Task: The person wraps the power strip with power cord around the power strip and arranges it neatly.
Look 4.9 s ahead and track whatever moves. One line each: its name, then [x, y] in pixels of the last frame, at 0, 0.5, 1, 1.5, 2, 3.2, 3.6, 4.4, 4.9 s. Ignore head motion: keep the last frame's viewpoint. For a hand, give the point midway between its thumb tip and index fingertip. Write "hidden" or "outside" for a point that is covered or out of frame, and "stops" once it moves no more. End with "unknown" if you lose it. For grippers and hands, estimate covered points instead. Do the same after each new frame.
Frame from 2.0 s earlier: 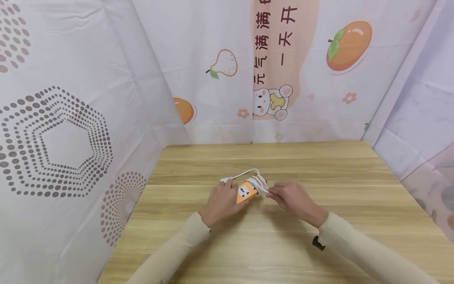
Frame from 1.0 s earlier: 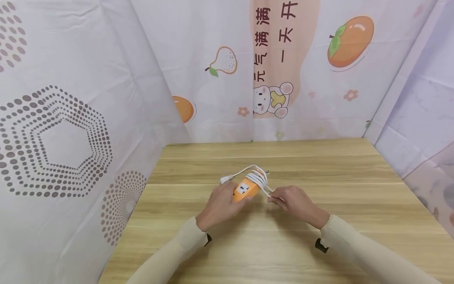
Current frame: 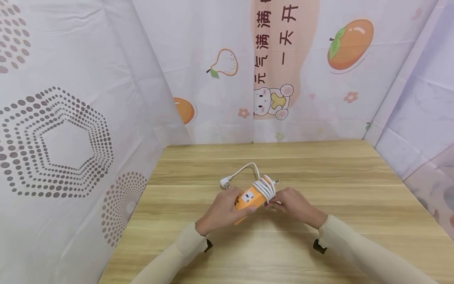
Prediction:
orange power strip with white cord: [253, 196] [260, 209] [263, 219] [266, 226] [264, 221] [252, 204] [249, 201] [246, 191] [247, 189]
left hand: [250, 206] [257, 218] [259, 229] [257, 235] [255, 231] [244, 212] [241, 207] [239, 202] [244, 200]
right hand: [266, 210] [270, 206] [267, 204] [267, 204] [267, 204] [262, 198] [263, 198] [264, 200] [265, 206]

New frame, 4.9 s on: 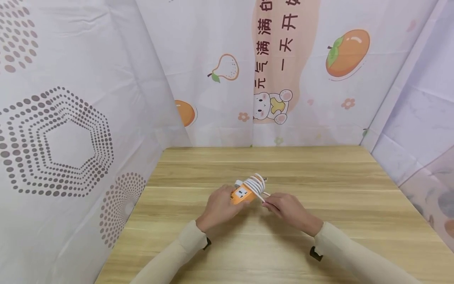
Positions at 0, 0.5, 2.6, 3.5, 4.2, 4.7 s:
orange power strip with white cord: [246, 191] [251, 196] [264, 215] [265, 230] [258, 217] [251, 207]
left hand: [242, 202] [247, 205] [259, 223] [256, 237] [250, 225] [242, 216]

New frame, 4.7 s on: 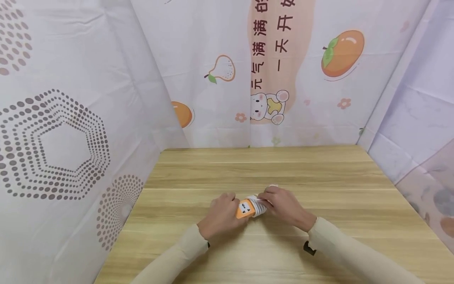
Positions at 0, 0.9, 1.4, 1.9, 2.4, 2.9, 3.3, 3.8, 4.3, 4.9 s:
orange power strip with white cord: [249, 207] [245, 191] [245, 189] [247, 191] [250, 196] [254, 203] [256, 211] [262, 233] [265, 232] [259, 216]
left hand: [240, 217] [238, 201] [241, 198] [244, 199] [248, 202] [252, 209] [253, 218] [256, 240] [258, 236] [252, 226]
right hand: [258, 203] [258, 203] [258, 206] [260, 208] [261, 212] [259, 214] unknown

